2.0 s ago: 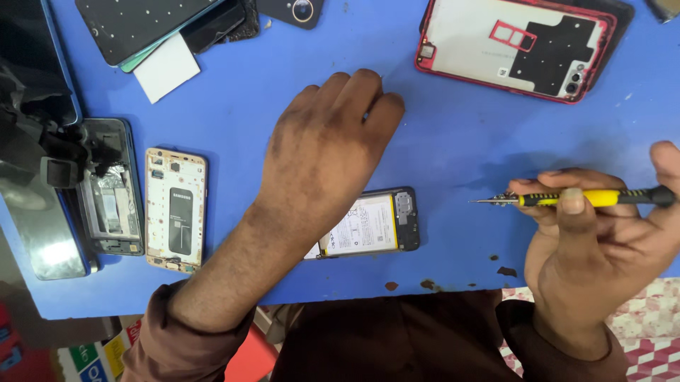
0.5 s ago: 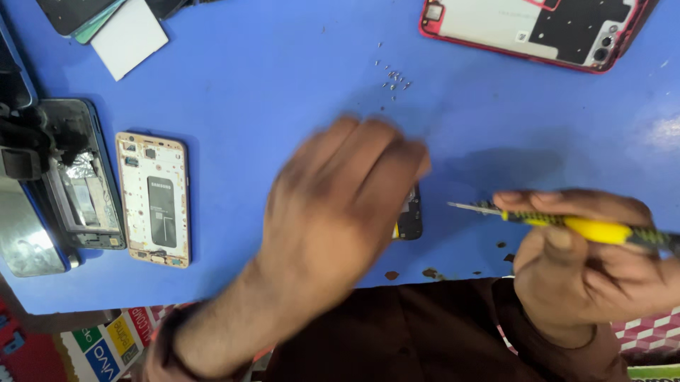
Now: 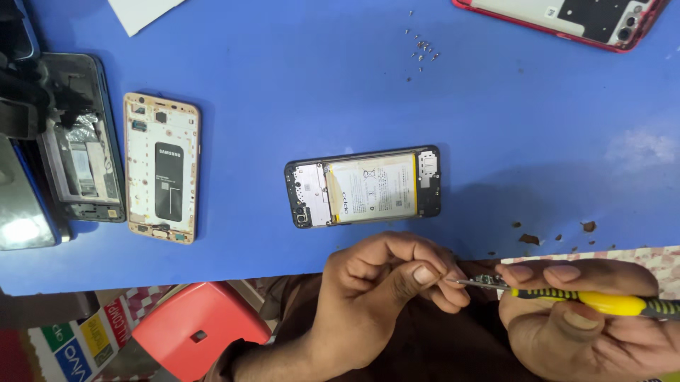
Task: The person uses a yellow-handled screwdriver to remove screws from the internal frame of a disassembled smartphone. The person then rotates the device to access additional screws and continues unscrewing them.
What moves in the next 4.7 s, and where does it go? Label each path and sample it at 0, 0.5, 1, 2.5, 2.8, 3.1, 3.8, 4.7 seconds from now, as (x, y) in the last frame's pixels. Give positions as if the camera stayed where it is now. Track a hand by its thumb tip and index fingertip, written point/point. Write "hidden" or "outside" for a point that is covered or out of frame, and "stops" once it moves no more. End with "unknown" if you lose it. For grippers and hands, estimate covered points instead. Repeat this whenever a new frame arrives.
yellow and black screwdriver: (593, 301) (591, 315) (572, 317) (590, 226) (560, 232) (550, 231) (535, 232) (513, 234)
tiny screw: (444, 280) (438, 273) (435, 266) (461, 216) (447, 208) (449, 207) (443, 198) hidden
left hand: (425, 265)/(439, 271) (420, 263)/(438, 264) (424, 262)/(433, 259) (412, 243)/(371, 181) (357, 231)/(299, 155) (341, 222)/(280, 142) (338, 224)/(284, 141) (334, 226)/(283, 145)
right hand: (572, 292)/(557, 281) (577, 316)/(547, 289) (545, 288)/(553, 270) (577, 216)/(635, 201) (536, 226)/(530, 209) (526, 220)/(526, 212) (504, 220)/(511, 217) (485, 222)/(501, 214)

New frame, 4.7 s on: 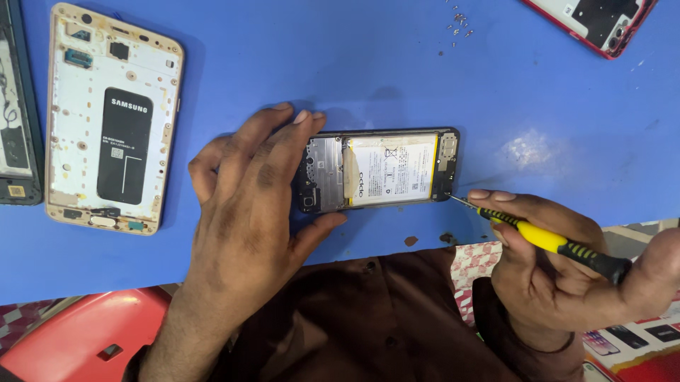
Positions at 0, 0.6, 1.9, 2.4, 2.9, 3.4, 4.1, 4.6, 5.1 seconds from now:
yellow and black screwdriver: (537, 235) (535, 231) (600, 260) (600, 271) (589, 255) (546, 220) (538, 216) (531, 215) (516, 206)
opened black Oppo phone with exposed battery: (375, 170) (368, 169) (362, 164) (362, 164) (362, 164) (375, 161) stops
left hand: (343, 221)/(306, 124) (343, 222)/(306, 119) (453, 241)/(447, 228) (459, 240)/(451, 229) (444, 241)/(449, 184) (370, 222)/(337, 123) (363, 226)/(344, 126) stops
right hand: (502, 221)/(530, 214) (507, 222)/(568, 226) (598, 263)/(571, 230) (589, 265)/(570, 238) (571, 244)/(555, 212) (508, 226)/(536, 207) (501, 208)/(556, 201) (494, 210)/(571, 225) (482, 200)/(556, 175)

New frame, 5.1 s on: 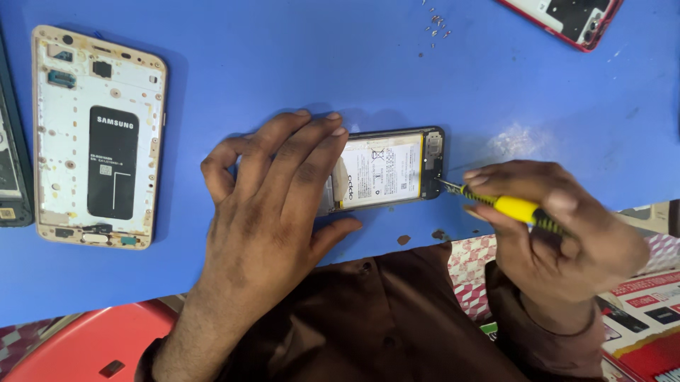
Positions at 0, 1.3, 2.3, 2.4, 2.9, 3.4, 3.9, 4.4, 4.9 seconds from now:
yellow and black screwdriver: (512, 208) (501, 193) (529, 191) (523, 194) (529, 186) (567, 172) hidden hidden hidden
opened black Oppo phone with exposed battery: (364, 170) (366, 174) (371, 183) (370, 182) (386, 172) (397, 162) (403, 148) (398, 155) (408, 146)
left hand: (360, 231)/(337, 139) (349, 230)/(332, 142) (321, 235)/(293, 141) (321, 232)/(293, 140) (335, 223)/(311, 134) (346, 215)/(321, 127) (354, 202)/(347, 117) (354, 193)/(351, 112) (356, 196)/(351, 114)
right hand: (478, 202)/(549, 177) (483, 190)/(541, 138) (501, 188)/(577, 160) (490, 202)/(569, 165) (515, 176)/(543, 138) (536, 173)/(639, 124) (516, 154)/(581, 133) (548, 143)/(552, 118) (529, 161)/(576, 159)

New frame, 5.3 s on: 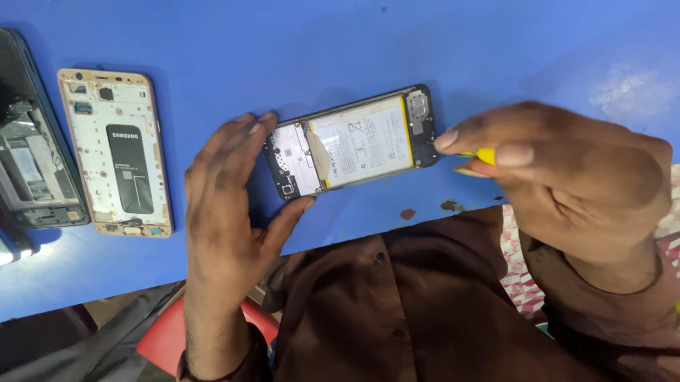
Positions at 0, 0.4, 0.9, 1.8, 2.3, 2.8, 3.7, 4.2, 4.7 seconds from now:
yellow and black screwdriver: (486, 156) (490, 145) (478, 151) (529, 139) hidden hidden (520, 160) (518, 139) (500, 154)
opened black Oppo phone with exposed battery: (350, 142) (343, 141) (333, 141) (316, 163) (339, 190) (341, 178) (346, 159) (344, 154) (336, 152)
left hand: (314, 198)/(262, 128) (309, 197)/(257, 127) (306, 194)/(249, 125) (292, 213)/(215, 144) (310, 213)/(243, 157) (592, 340)/(641, 310) (306, 207)/(250, 135) (309, 203)/(252, 130) (305, 201)/(247, 130)
right hand: (468, 157)/(484, 131) (459, 163)/(494, 118) (459, 152)/(473, 120) (498, 127)/(492, 135) unknown

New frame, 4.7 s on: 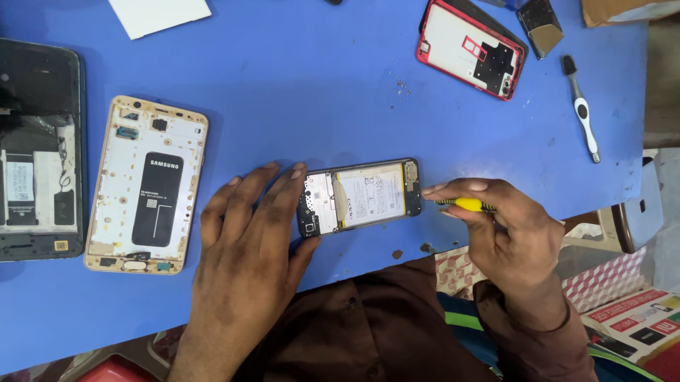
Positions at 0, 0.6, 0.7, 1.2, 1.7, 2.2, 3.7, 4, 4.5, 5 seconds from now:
yellow and black screwdriver: (464, 204) (467, 197) (466, 201) (476, 195) (474, 200) (478, 196) (491, 192) (494, 198) (563, 176) (555, 172)
opened black Oppo phone with exposed battery: (359, 196) (359, 195) (359, 195) (359, 191) (362, 192) (361, 194) (373, 193) (378, 198) (397, 203) (399, 190)
left hand: (318, 238)/(297, 172) (318, 239)/(297, 172) (317, 238)/(296, 171) (319, 236)/(299, 168) (321, 235)/(302, 168) (323, 235)/(304, 169) (328, 237)/(311, 169) (331, 242)/(314, 172) (343, 251)/(336, 173) (341, 238)/(331, 146)
right hand: (459, 196)/(466, 177) (462, 199)/(487, 167) (461, 198)/(475, 170) (466, 188)/(501, 163) (472, 193)/(495, 165) (462, 195)/(506, 162) (480, 201)/(525, 155) (487, 193)/(516, 164) (569, 167)/(604, 148) (564, 169)/(587, 148)

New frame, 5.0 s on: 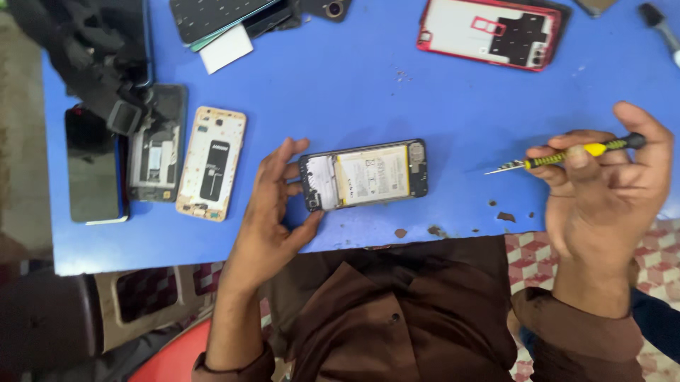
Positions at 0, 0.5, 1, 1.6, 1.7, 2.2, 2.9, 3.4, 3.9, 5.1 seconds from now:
yellow and black screwdriver: (568, 155) (576, 153) (576, 148) (564, 150) (554, 155) (564, 160) (472, 173) (479, 172) (483, 178) (477, 179)
opened black Oppo phone with exposed battery: (363, 175) (363, 175) (360, 175) (369, 172) (367, 176) (366, 175) (381, 183) (387, 186) (394, 192) (393, 189)
left hand: (321, 216)/(288, 138) (330, 216)/(297, 135) (331, 211)/(309, 146) (346, 215)/(318, 153) (345, 215)/(317, 151) (342, 218)/(319, 155) (350, 209)/(337, 163) (350, 216)/(319, 150) (336, 199)/(327, 166) (347, 211)/(332, 157)
right hand: (572, 150)/(609, 123) (581, 149)/(617, 125) (588, 146)/(614, 122) (569, 143)/(608, 115) (559, 145)/(601, 118) (581, 143)/(619, 111) (437, 172)/(436, 156) (446, 167)/(445, 161) (453, 174)/(458, 161) (447, 177)/(455, 161)

